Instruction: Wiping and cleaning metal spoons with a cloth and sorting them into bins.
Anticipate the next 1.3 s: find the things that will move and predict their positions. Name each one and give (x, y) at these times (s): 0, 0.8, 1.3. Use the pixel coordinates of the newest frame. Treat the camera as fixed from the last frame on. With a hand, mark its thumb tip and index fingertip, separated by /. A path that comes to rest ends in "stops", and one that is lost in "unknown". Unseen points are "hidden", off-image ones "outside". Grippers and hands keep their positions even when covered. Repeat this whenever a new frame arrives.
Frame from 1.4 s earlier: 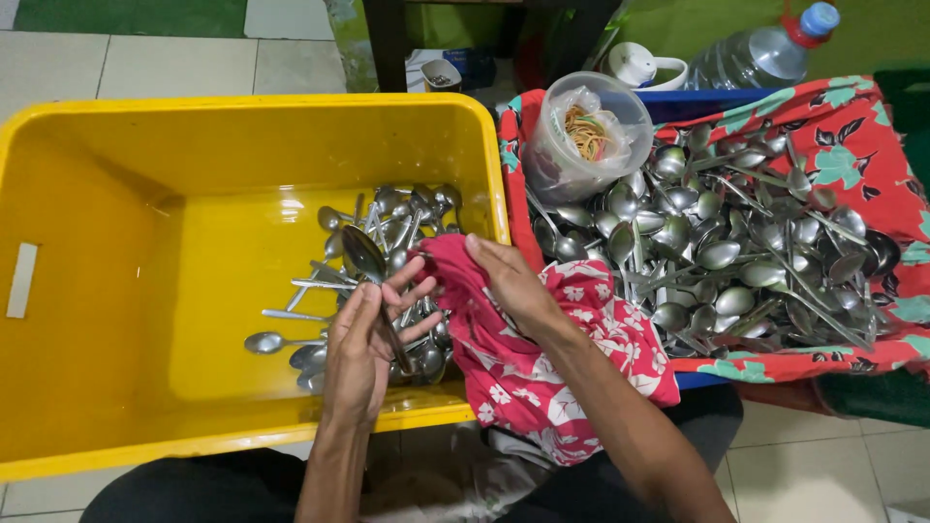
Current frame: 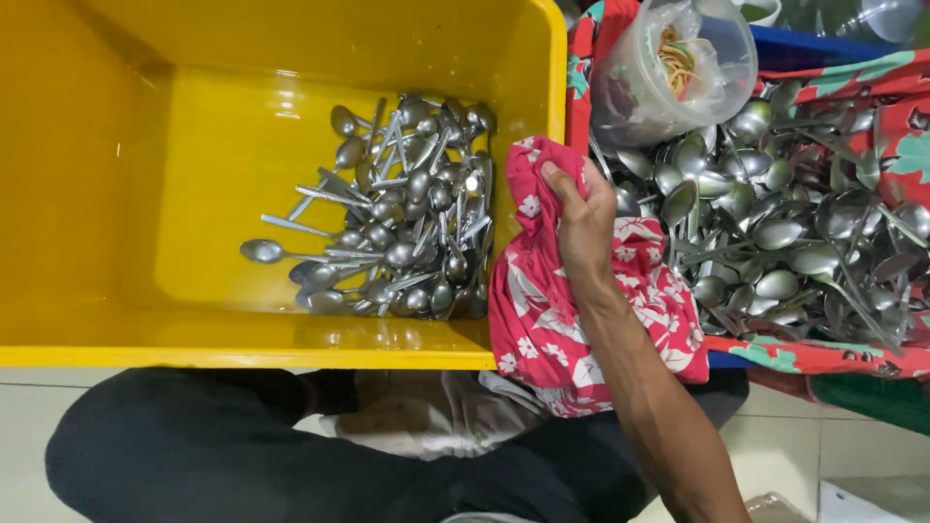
pink floral cloth: (581, 298) (572, 285) (569, 263)
left hand: (495, 477)/(511, 457) (260, 213)/(258, 206) (356, 253)/(308, 211)
right hand: (540, 166)/(541, 155) (532, 170)/(525, 156) (516, 163)/(518, 159)

